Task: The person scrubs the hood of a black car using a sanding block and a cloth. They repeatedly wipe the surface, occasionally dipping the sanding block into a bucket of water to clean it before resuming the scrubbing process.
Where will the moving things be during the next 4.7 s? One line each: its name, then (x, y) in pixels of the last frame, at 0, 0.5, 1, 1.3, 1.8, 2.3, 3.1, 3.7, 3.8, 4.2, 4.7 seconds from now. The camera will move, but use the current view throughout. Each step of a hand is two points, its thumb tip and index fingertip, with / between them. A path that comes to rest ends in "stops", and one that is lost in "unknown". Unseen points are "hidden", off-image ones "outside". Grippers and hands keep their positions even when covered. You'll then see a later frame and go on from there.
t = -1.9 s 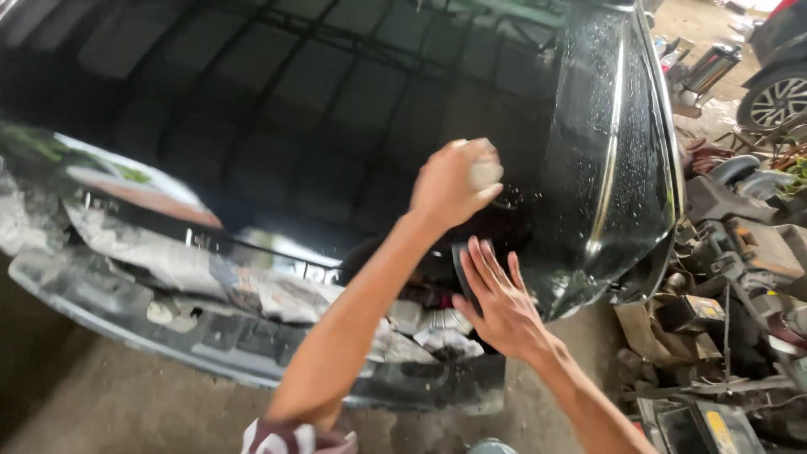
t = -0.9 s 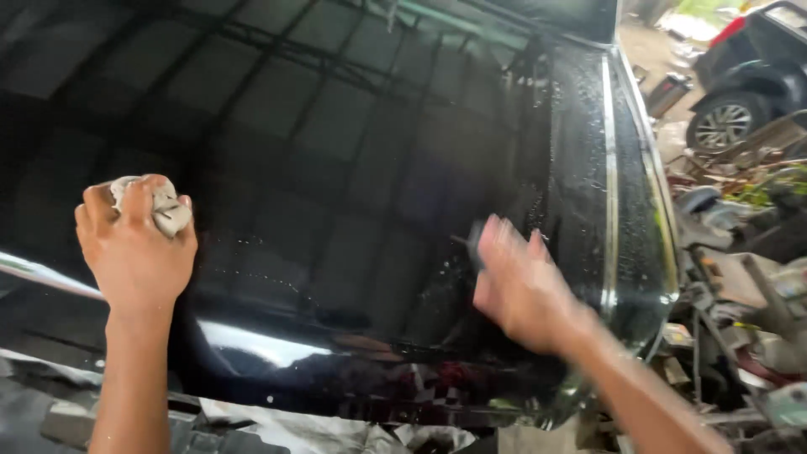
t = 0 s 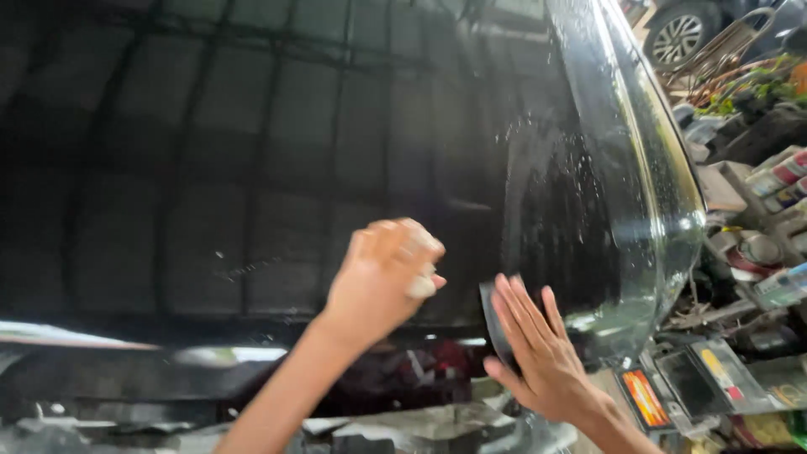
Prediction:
crumpled off-white cloth: (419, 261) (419, 251) (414, 253) (417, 265) (415, 267) (417, 264) (417, 247) (415, 254) (422, 250) (397, 230) (365, 226)
blue-gray sanding pad: (502, 320) (495, 320) (475, 309) (459, 140) (468, 131) (516, 128) (587, 264) (541, 279) (514, 184) (465, 317) (469, 297)
left hand: (430, 275)/(426, 239) (431, 273)/(434, 241) (431, 275)/(433, 243) (431, 279)/(435, 245) (425, 283)/(434, 245) (436, 278)/(437, 242) (441, 266)/(435, 231) (441, 270)/(430, 231) (444, 270)/(434, 233) (408, 242)/(404, 224) (375, 242)/(377, 215)
right hand: (489, 328)/(501, 264) (479, 346)/(490, 280) (466, 331)/(478, 260) (445, 167)/(464, 126) (459, 158)/(472, 120) (510, 157)/(518, 118) (573, 270)/(591, 217) (533, 290)/(542, 234) (511, 209)/(520, 163) (453, 331)/(469, 262) (458, 316)/(477, 248)

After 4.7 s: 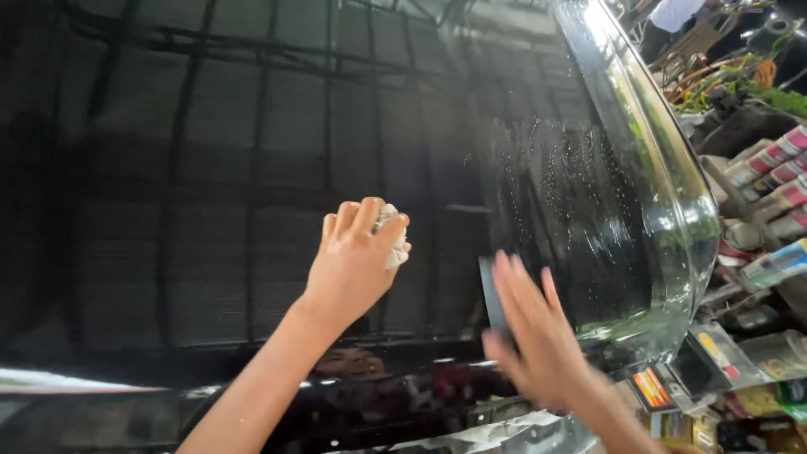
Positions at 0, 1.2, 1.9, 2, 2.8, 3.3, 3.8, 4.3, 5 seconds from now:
crumpled off-white cloth: (392, 236) (390, 234) (387, 239) (387, 229) (381, 228) (376, 228) (371, 231) (368, 229) (372, 235)
blue-gray sanding pad: (498, 298) (446, 279) (415, 127) (414, 131) (424, 336) (438, 338) (445, 320) (477, 260) (538, 314)
left hand: (403, 250)/(404, 224) (397, 247)/(402, 220) (386, 258)/(402, 220) (384, 258)/(401, 216) (387, 241)/(392, 202) (382, 244)/(390, 211) (378, 247)/(384, 214) (378, 242)/(383, 213) (388, 242)/(389, 215)
right hand: (488, 316)/(502, 249) (443, 304)/(449, 235) (411, 160)/(422, 116) (405, 167)/(420, 119) (424, 357)/(418, 285) (432, 372)/(427, 295) (439, 354)/(446, 278) (467, 297)/(481, 228) (532, 334)/(541, 269)

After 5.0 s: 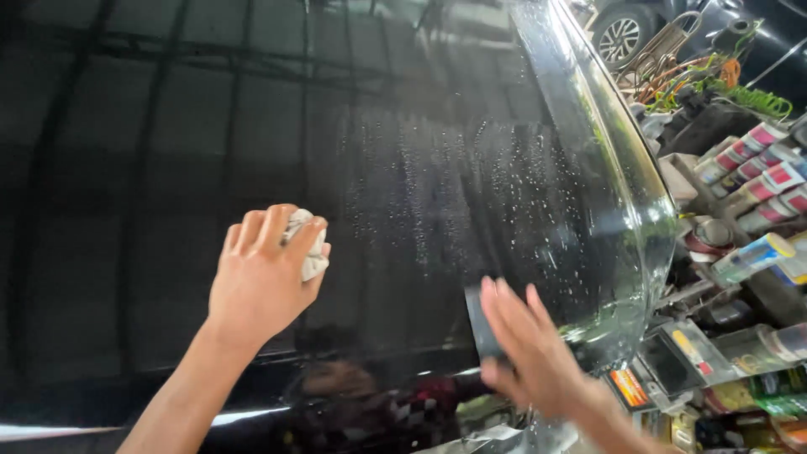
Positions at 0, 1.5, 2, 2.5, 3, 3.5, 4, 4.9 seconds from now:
crumpled off-white cloth: (306, 245) (323, 244) (313, 237) (314, 229) (359, 232) stops
blue-gray sanding pad: (485, 323) (539, 205) (532, 136) (507, 132) (519, 268) (541, 300) (568, 259) (549, 146)
left hand: (324, 252)/(322, 224) (332, 243)/(323, 223) (326, 235)/(315, 218) (325, 229)/(317, 211) (499, 279)/(467, 206) (543, 315)/(541, 250) (584, 259)/(564, 206) (569, 172)/(548, 127)
right hand: (480, 344)/(488, 275) (534, 235)/(546, 186) (523, 166)/(539, 133) (498, 159)/(514, 126) (540, 269)/(515, 264) (553, 176)/(542, 172) (556, 157)/(551, 144) (571, 144)/(563, 140)

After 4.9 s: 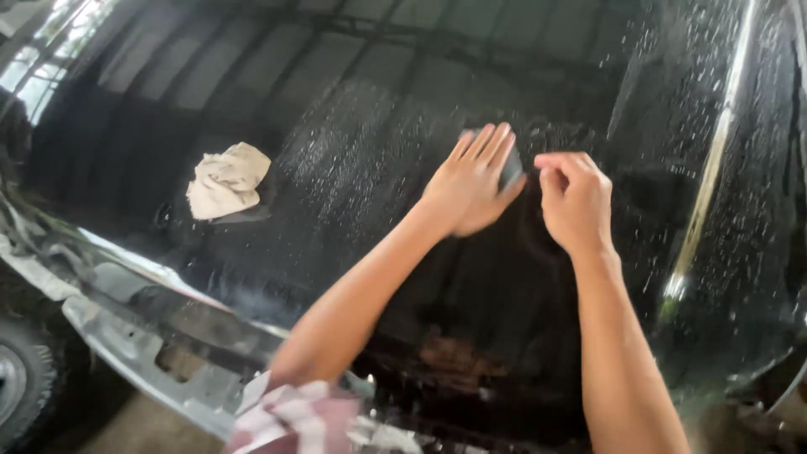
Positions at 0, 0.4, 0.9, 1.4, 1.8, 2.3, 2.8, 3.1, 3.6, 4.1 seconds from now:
blue-gray sanding pad: (497, 158) (445, 138) (413, 151) (361, 165) (297, 255) (311, 207) (355, 162) (400, 129) (411, 207) (420, 262)
left hand: (516, 192)/(504, 137) (462, 166)/(448, 117) (427, 180)/(419, 127) (377, 194)/(369, 137) (329, 267)/(315, 205) (328, 237)/(315, 175) (372, 194)/(360, 134) (412, 156)/(404, 100) (424, 228)/(425, 168) (439, 282)/(439, 215)
right hand: (547, 165)/(540, 158) (537, 174)/(534, 165) (524, 188)/(527, 179) (523, 185)/(527, 171) (523, 183)/(527, 169) (523, 184)/(528, 170) (525, 179)/(530, 164) (522, 183)/(528, 165) (522, 182)/(529, 165) (523, 172)/(526, 160)

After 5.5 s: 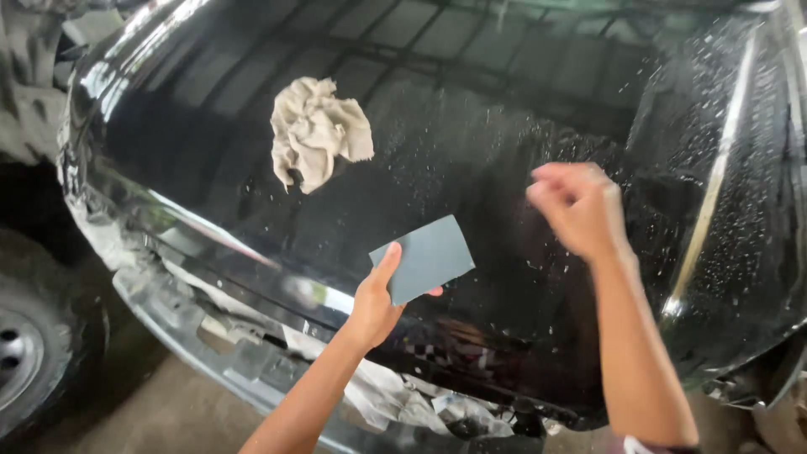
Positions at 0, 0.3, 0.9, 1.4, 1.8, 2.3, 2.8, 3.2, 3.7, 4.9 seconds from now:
crumpled off-white cloth: (317, 131) (317, 131) (305, 119) (282, 97) stops
blue-gray sanding pad: (424, 259) (439, 248) (481, 233) (497, 200) (469, 285) (473, 268) (447, 318) (453, 327) (451, 329) outside
left hand: (395, 245)/(429, 247) (421, 252)/(434, 243) (310, 132)/(309, 104) (414, 208)/(416, 152) (389, 229)/(401, 173) (390, 231)/(399, 174) (387, 252)/(389, 188) (383, 259)/(378, 197) (371, 264)/(371, 205) (364, 367)/(382, 303)
right hand: (536, 189)/(537, 174) (441, 261)/(451, 251) (458, 255)/(497, 214) (475, 216)/(519, 181) (455, 284)/(497, 245) (452, 280)/(494, 243) (427, 316)/(476, 287) (424, 331)/(472, 310) (438, 351)/(482, 329) outside

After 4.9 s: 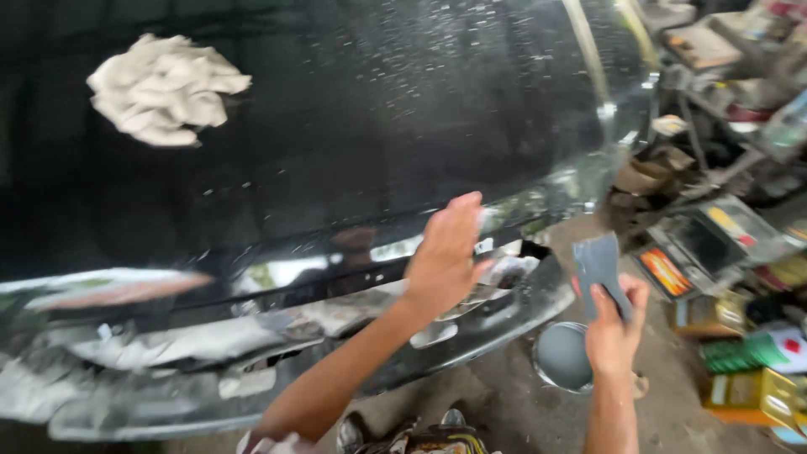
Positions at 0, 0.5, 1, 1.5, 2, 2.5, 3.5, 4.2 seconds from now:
blue-gray sanding pad: (599, 275) (342, 237) (303, 223) (301, 273) (315, 216) (343, 274) (392, 218) (420, 194)
left hand: (489, 267)/(472, 209) (286, 254)/(264, 224) (259, 220)/(254, 201) (261, 220)/(255, 201) (262, 223)/(251, 201) (278, 227)/(252, 197) (314, 247)/(307, 221) (399, 274)/(383, 233)
right hand: (592, 286)/(607, 287) (335, 269)/(346, 219) (287, 266)/(306, 219) (284, 288)/(303, 245) (301, 251)/(321, 206) (331, 276)/(350, 234) (374, 252)/(393, 206) (406, 237)/(425, 193)

